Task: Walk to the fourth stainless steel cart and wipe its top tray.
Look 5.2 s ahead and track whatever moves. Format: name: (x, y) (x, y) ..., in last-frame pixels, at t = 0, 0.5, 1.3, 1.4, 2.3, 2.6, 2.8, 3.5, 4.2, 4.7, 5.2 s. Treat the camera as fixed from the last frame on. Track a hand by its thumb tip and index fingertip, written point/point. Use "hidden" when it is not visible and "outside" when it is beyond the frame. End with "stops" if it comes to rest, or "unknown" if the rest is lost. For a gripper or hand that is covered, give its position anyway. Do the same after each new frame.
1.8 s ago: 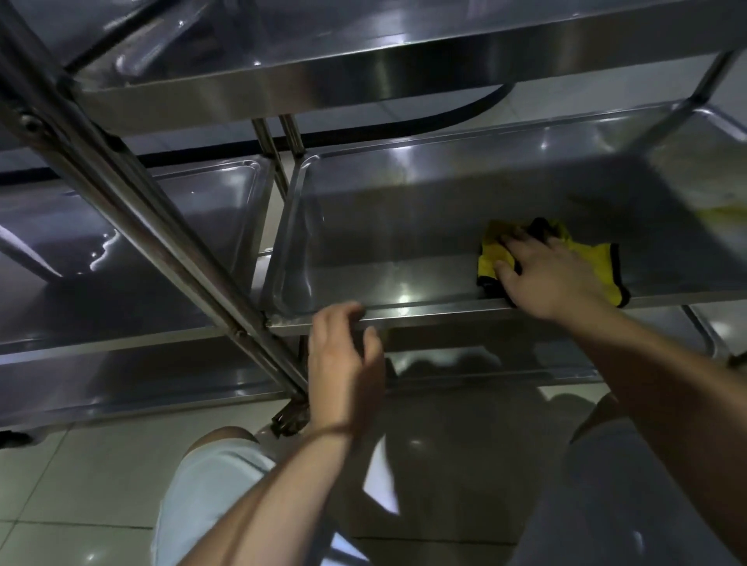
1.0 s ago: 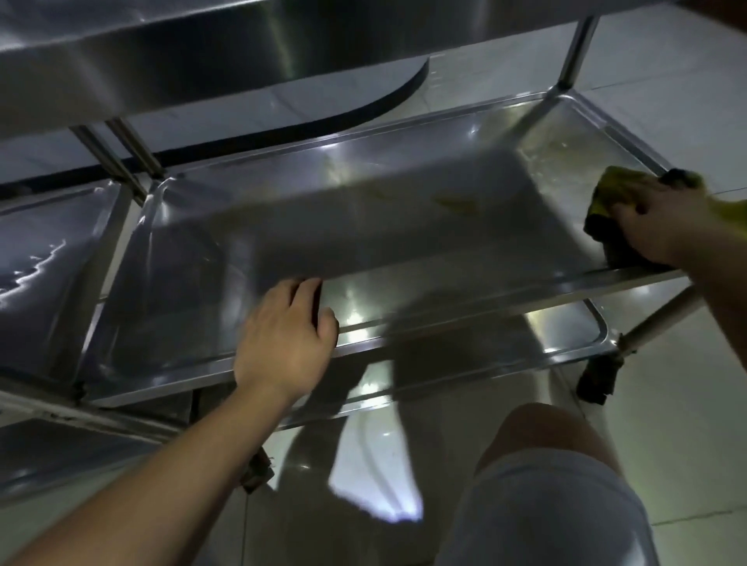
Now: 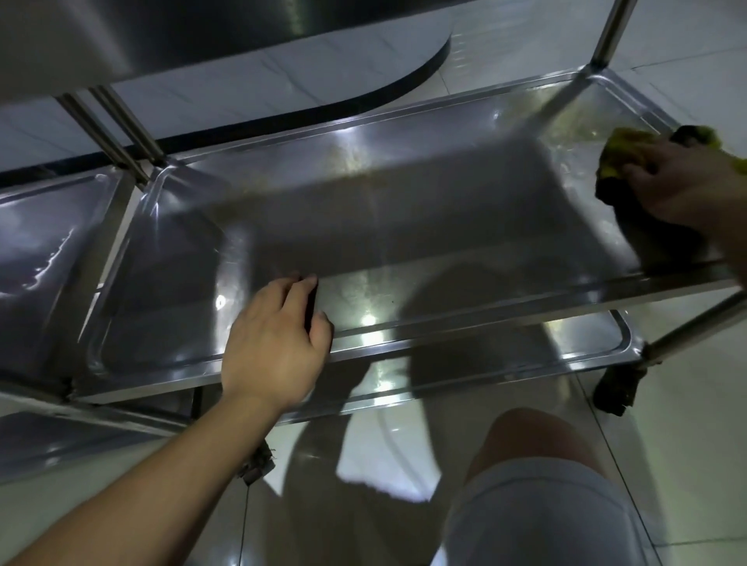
yellow cloth with black trim: (659, 166) (405, 281) (585, 268) (513, 291) (399, 435) hidden hidden hidden hidden hidden hidden
left hand: (316, 311)/(307, 282) (305, 311)/(302, 281) (309, 315)/(304, 282) (309, 316)/(305, 281) (239, 412)/(254, 367) outside unknown
right hand: (624, 168)/(640, 150) (355, 316)/(359, 287) (521, 263)/(547, 261) (457, 294)/(488, 305) (380, 409)/(417, 448) unknown

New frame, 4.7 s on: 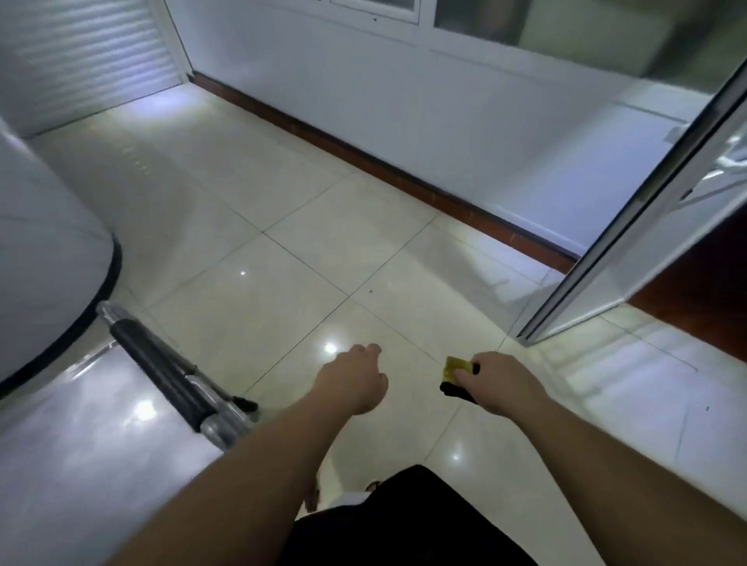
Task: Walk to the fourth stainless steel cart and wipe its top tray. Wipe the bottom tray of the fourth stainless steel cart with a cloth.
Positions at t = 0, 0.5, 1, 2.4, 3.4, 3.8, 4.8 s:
yellow cloth with black trim: (458, 378) (390, 228) (278, 177) (14, 176) outside outside outside
left hand: (381, 371)/(376, 348) (331, 237)/(323, 230) (241, 205)/(226, 207) (23, 202)/(8, 221) outside outside (56, 319)/(81, 325)
right hand: (458, 373)/(476, 387) (391, 225)/(405, 231) (277, 173)/(289, 175) (8, 173)/(22, 172) outside outside outside

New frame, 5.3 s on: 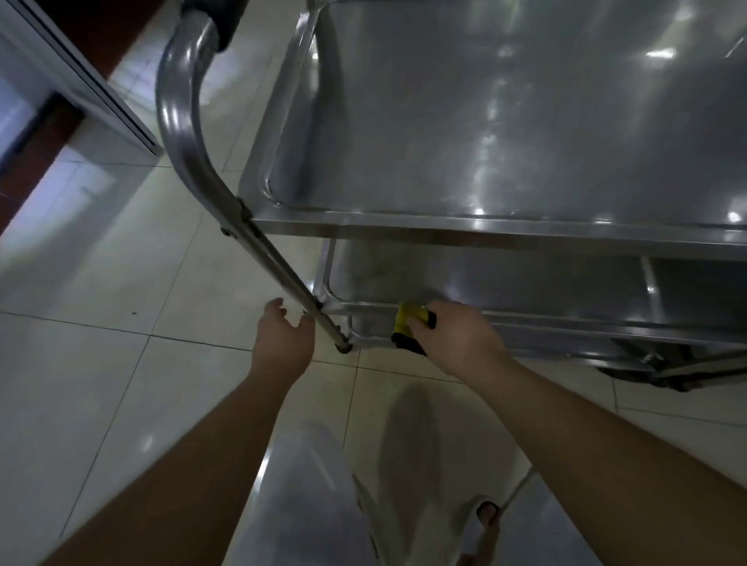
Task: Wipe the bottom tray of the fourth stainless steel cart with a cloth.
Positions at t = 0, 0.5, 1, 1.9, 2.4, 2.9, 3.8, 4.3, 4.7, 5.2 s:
yellow cloth with black trim: (412, 327) (391, 293) (370, 282) (362, 258) (489, 219) (362, 270) (536, 295) (601, 298) outside (514, 240)
left hand: (309, 310)/(279, 299) (302, 275)/(298, 277) (300, 272)/(296, 276) (302, 277)/(297, 279) (302, 275)/(301, 282) (302, 275)/(300, 281) (369, 338)/(368, 333) (475, 290)/(463, 276) stops
right hand: (413, 316)/(431, 335) (363, 279)/(375, 276) (334, 286)/(341, 262) (330, 261)/(334, 236) (455, 210)/(479, 198) (329, 275)/(333, 250) (499, 287)/(510, 263) (561, 291)/(569, 265) (718, 274)/(740, 264) (485, 248)/(481, 224)

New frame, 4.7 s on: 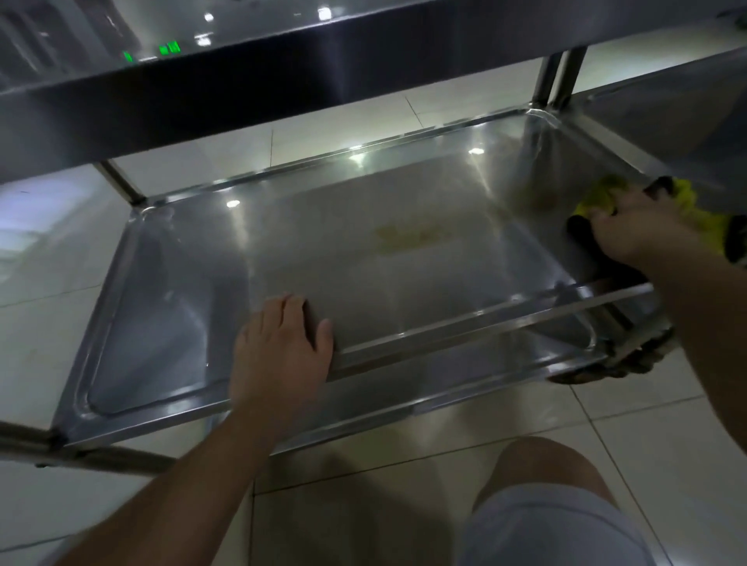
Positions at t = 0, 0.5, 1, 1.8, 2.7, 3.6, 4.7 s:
yellow cloth with black trim: (654, 216) (354, 242) (600, 170) (647, 232) (509, 283) (414, 316) (311, 454)
left hand: (320, 323)/(299, 307) (317, 325)/(298, 303) (324, 322)/(300, 304) (322, 318)/(301, 313) (325, 332)/(291, 310) (322, 321)/(300, 304) (254, 479)/(262, 470)
right hand: (598, 205)/(615, 191) (315, 260)/(309, 235) (552, 170)/(564, 168) (589, 225)/(607, 229) (463, 289)/(478, 268) (377, 323)/(393, 315) (302, 449)/(327, 447)

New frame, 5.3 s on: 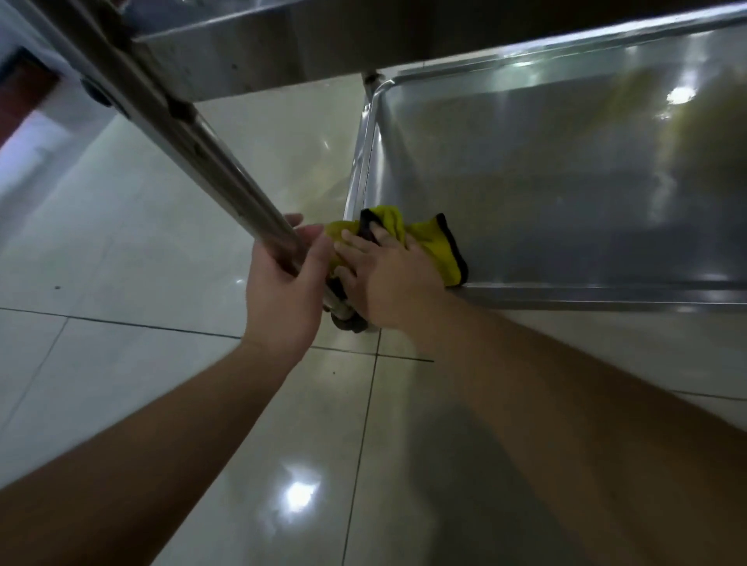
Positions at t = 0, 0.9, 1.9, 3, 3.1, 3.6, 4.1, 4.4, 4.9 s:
yellow cloth with black trim: (391, 247) (386, 205) (584, 244) (729, 170) outside outside outside outside outside
left hand: (322, 239)/(305, 227) (315, 250)/(314, 255) (401, 339)/(405, 335) (594, 271)/(548, 243) (596, 272)/(549, 245) (678, 247)/(643, 219) (743, 265)/(689, 224) (733, 267)/(683, 228) (732, 265)/(684, 226)
right hand: (338, 267)/(336, 239) (339, 217)/(340, 189) (528, 261)/(521, 221) (675, 188)/(659, 152) outside outside outside outside outside

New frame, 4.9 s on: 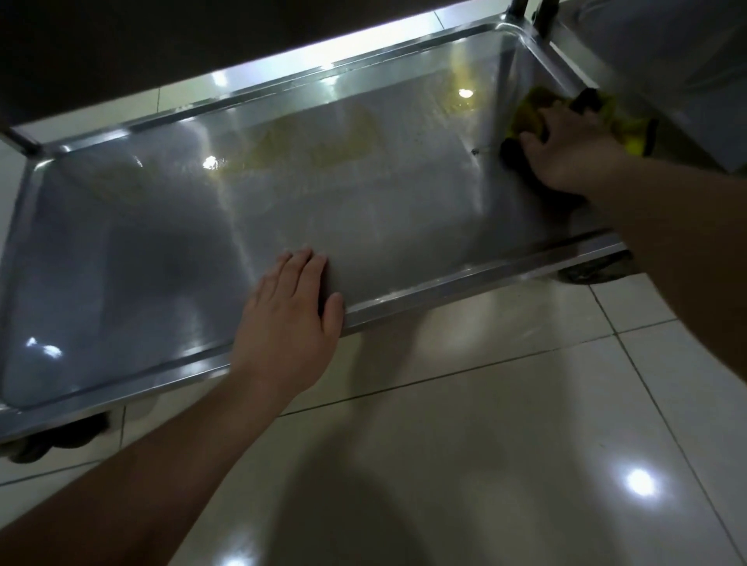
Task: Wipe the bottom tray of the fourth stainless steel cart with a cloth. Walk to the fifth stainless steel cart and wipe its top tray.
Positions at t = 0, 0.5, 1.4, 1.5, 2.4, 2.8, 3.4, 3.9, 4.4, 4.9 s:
yellow cloth with black trim: (574, 137) (597, 222) hidden hidden hidden hidden hidden hidden hidden hidden
left hand: (333, 292)/(314, 259) (332, 287)/(315, 260) outside/(68, 371) unknown
right hand: (522, 133)/(545, 110) (555, 221)/(584, 222) unknown

